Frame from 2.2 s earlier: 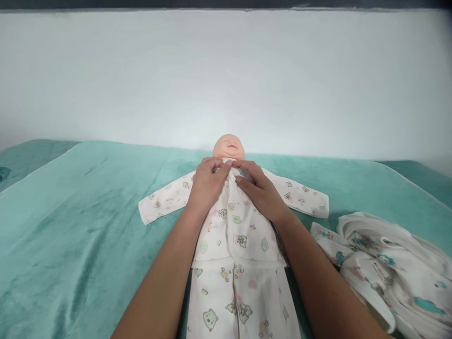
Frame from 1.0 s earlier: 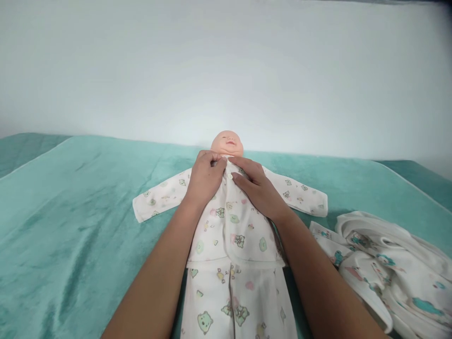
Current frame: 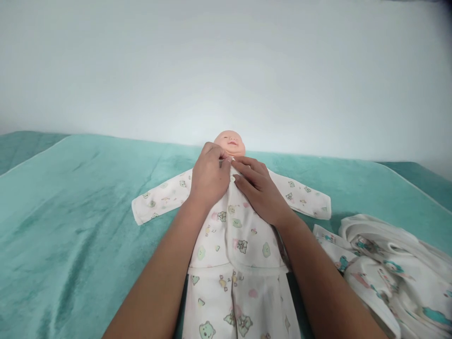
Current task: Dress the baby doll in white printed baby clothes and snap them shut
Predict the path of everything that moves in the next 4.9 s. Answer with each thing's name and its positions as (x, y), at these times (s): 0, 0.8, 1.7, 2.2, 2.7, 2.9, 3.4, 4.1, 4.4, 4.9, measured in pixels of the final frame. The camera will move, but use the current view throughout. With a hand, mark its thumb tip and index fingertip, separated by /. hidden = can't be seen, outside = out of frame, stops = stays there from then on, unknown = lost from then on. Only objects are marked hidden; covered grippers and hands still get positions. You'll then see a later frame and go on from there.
left hand: (227, 160)/(230, 164) (227, 186)/(231, 190) (233, 175)/(234, 180) (223, 188)/(227, 191) (225, 188)/(232, 187) (225, 187)/(233, 183) (231, 181)/(233, 186) (231, 180)/(234, 185) (230, 181)/(235, 182) (233, 191)/(234, 199)
right hand: (237, 178)/(226, 165) (251, 181)/(236, 182) (254, 181)/(237, 185) (249, 184)/(235, 188) (254, 182)/(240, 186) (253, 182)/(238, 184) (252, 184)/(235, 186) (257, 185)/(242, 187) (254, 185)/(239, 186) (251, 186)/(243, 189)

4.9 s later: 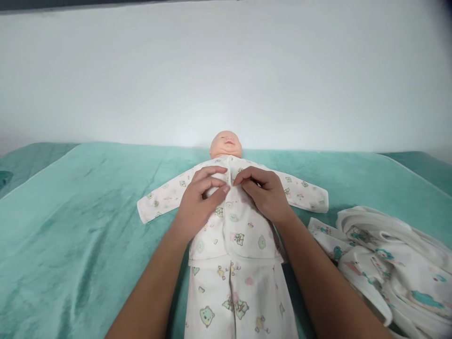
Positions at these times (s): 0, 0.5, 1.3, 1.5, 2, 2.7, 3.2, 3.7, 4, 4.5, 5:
white baby shirt with green and pink print: (232, 216) (231, 224) (228, 222) (229, 222) (229, 224) (228, 224) (228, 224) (229, 227) (230, 226) (268, 203) (262, 189)
left hand: (227, 188)/(229, 195) (227, 205)/(220, 211) (224, 201)/(230, 203) (224, 203)/(225, 203) (226, 212)/(222, 216) (221, 210)/(220, 215) (224, 211)/(221, 214) (228, 214)/(220, 205) (230, 214)/(221, 208) (166, 183)/(161, 190) (188, 184)/(194, 174)
right hand: (245, 183)/(237, 186) (231, 207)/(242, 217) (229, 203)/(239, 215) (231, 202)/(238, 212) (230, 210)/(233, 214) (226, 210)/(231, 214) (230, 207)/(231, 215) (221, 210)/(233, 217) (229, 203)/(236, 210) (284, 193)/(292, 202) (215, 196)/(210, 178)

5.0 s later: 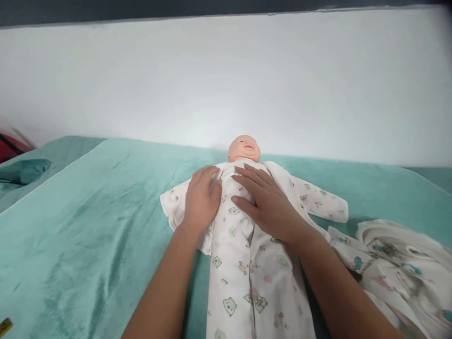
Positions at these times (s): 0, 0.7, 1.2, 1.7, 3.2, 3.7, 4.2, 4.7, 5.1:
baby doll with white cloth body: (246, 201) (246, 201) (246, 201) (242, 195) hidden (250, 198) (254, 197) (245, 194) (231, 187)
white baby shirt with green and pink print: (285, 191) (294, 212) (294, 214) (198, 221) (207, 218) (200, 214) (301, 227) (303, 218) (294, 214)
left hand: (212, 181)/(218, 172) (199, 181)/(206, 170) (205, 178)/(210, 171) (201, 180)/(207, 174) (201, 186)/(200, 181) (189, 187)/(190, 183) (273, 187)/(277, 183) (285, 188)/(281, 184) (267, 168)/(269, 163)
right hand: (240, 194)/(234, 177) (298, 183)/(297, 176) (291, 178)/(286, 171) (212, 184)/(214, 187) unknown

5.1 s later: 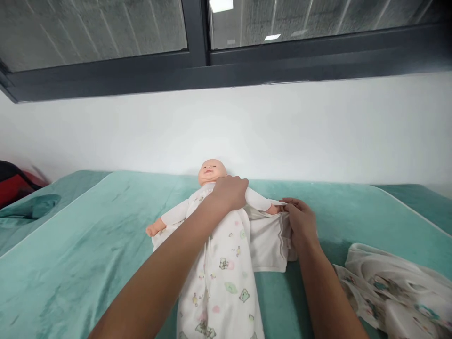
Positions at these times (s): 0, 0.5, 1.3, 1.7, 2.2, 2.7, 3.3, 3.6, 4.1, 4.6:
baby doll with white cloth body: (215, 215) (211, 214) (223, 228) stops
white baby shirt with green and pink print: (268, 239) (267, 234) (277, 244) stops
white baby pants with green and pink print: (219, 273) (219, 273) (220, 268) (223, 312) (224, 330) outside outside outside outside outside
left hand: (239, 199)/(242, 194) (235, 193)/(237, 189) (214, 214)/(208, 200) (218, 219)/(212, 223) (207, 283)/(202, 253) (201, 274)/(196, 278) (199, 309)/(192, 318) (193, 288)/(194, 287) outside outside/(210, 309)
right hand: (284, 207)/(283, 200) (282, 208)/(284, 200) (232, 215)/(235, 199) (233, 221)/(241, 221) (247, 253)/(250, 255) (250, 278)/(259, 275) (250, 325)/(259, 317) (253, 297)/(256, 290) outside/(258, 321) outside

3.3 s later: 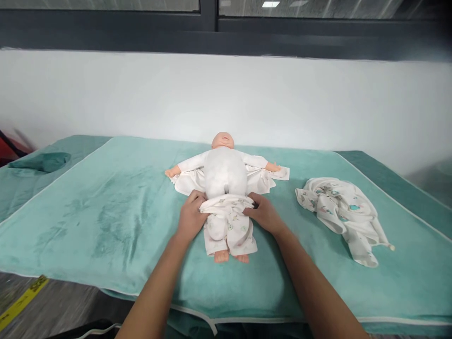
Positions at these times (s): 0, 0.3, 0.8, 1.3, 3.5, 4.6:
white baby pants with green and pink print: (228, 224) (228, 216) (230, 218) (230, 216) (225, 208) (257, 262)
left hand: (212, 204)/(207, 210) (207, 197)/(207, 196) (219, 257)/(218, 207) (226, 247)/(221, 198) (216, 244)/(249, 185) unknown
right hand: (243, 210)/(248, 208) (245, 197)/(246, 196) (234, 260)/(248, 204) (237, 245)/(243, 215) (276, 226)/(266, 217) unknown

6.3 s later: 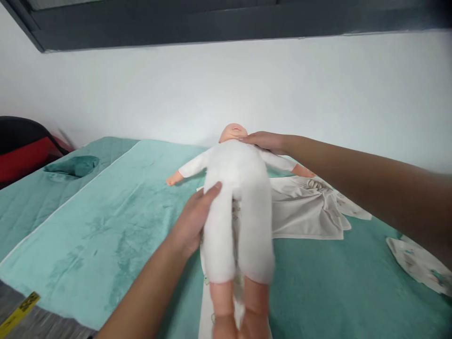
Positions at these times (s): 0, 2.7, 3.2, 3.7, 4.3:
baby doll with white cloth body: (237, 177) (189, 170) stops
white baby shirt with green and pink print: (300, 207) outside hidden hidden hidden
white baby pants with green and pink print: (208, 297) outside hidden hidden hidden
white baby shirt with teal print: (436, 264) (436, 264) (436, 264) outside outside
left hand: (223, 184)/(229, 190) outside unknown

